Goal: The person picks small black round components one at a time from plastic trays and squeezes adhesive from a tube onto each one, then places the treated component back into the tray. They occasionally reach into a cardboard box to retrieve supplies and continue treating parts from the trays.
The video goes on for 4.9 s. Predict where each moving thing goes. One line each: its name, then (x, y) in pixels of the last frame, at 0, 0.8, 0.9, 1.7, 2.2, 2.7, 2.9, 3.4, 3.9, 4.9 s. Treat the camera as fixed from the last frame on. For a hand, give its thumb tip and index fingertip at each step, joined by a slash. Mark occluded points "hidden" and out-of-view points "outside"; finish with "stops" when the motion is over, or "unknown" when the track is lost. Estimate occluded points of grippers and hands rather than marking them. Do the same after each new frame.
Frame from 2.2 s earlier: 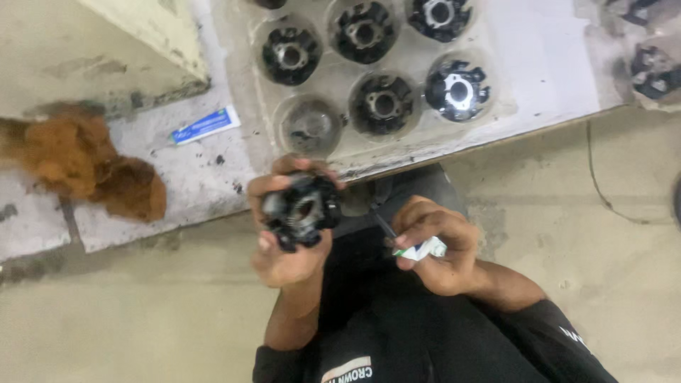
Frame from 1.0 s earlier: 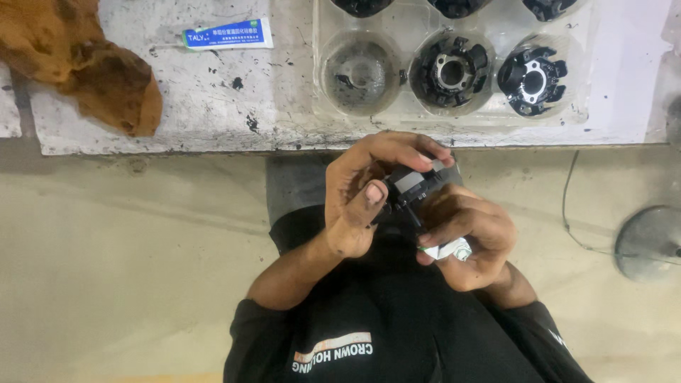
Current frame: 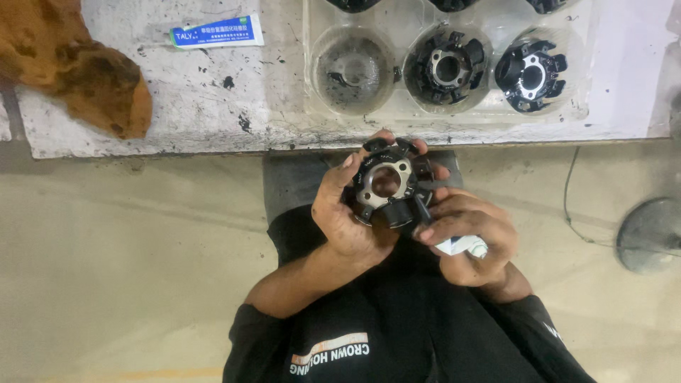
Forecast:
crumpled white adhesive tube with black nozzle: (451, 244) (446, 249) (448, 235) (470, 211) (458, 227) (441, 246) (434, 248) (436, 257) (437, 264) (453, 261)
black round stator coil: (388, 184) (389, 187) (383, 179) (349, 72) stops
black round stator coil: (353, 3) hidden hidden hidden (320, 134) (376, 159) (366, 180) (383, 211) (392, 198) (382, 192)
right hand: (438, 232)/(431, 231) (447, 241)/(429, 238) (446, 237)/(430, 234) (450, 211)/(450, 199) (445, 228)/(447, 215) (421, 247)/(421, 231) (418, 251)/(418, 237) (423, 259)/(420, 249) (428, 260)/(421, 252) (428, 251)/(429, 250)

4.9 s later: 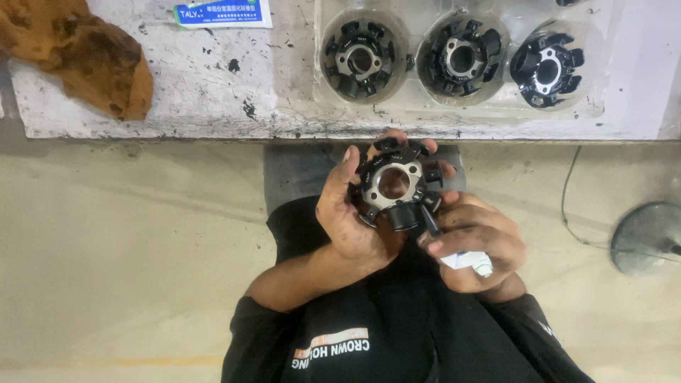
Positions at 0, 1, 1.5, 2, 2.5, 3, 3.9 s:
crumpled white adhesive tube with black nozzle: (459, 257) (455, 248) (472, 230) (502, 234) (471, 247) (461, 259) (458, 260)
black round stator coil: (395, 184) (396, 182) (386, 79) outside stops
black round stator coil: outside outside outside outside (435, 121) (453, 196) (442, 186)
right hand: (434, 246)/(435, 246) (452, 242)/(439, 239) (457, 224)/(457, 218) (480, 231)/(486, 220) (451, 251)/(458, 233) (440, 264)/(446, 249) (441, 260)/(443, 251)

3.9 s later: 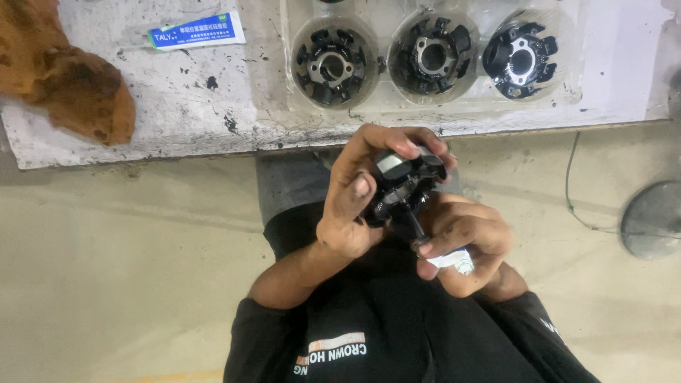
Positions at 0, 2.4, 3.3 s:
crumpled white adhesive tube with black nozzle: (445, 257) (481, 227) (481, 239)
black round stator coil: (402, 186) hidden (461, 0)
black round stator coil: (432, 55) hidden (383, 180)
right hand: (428, 258)/(429, 249) (468, 224)/(461, 216) (471, 242)/(465, 228)

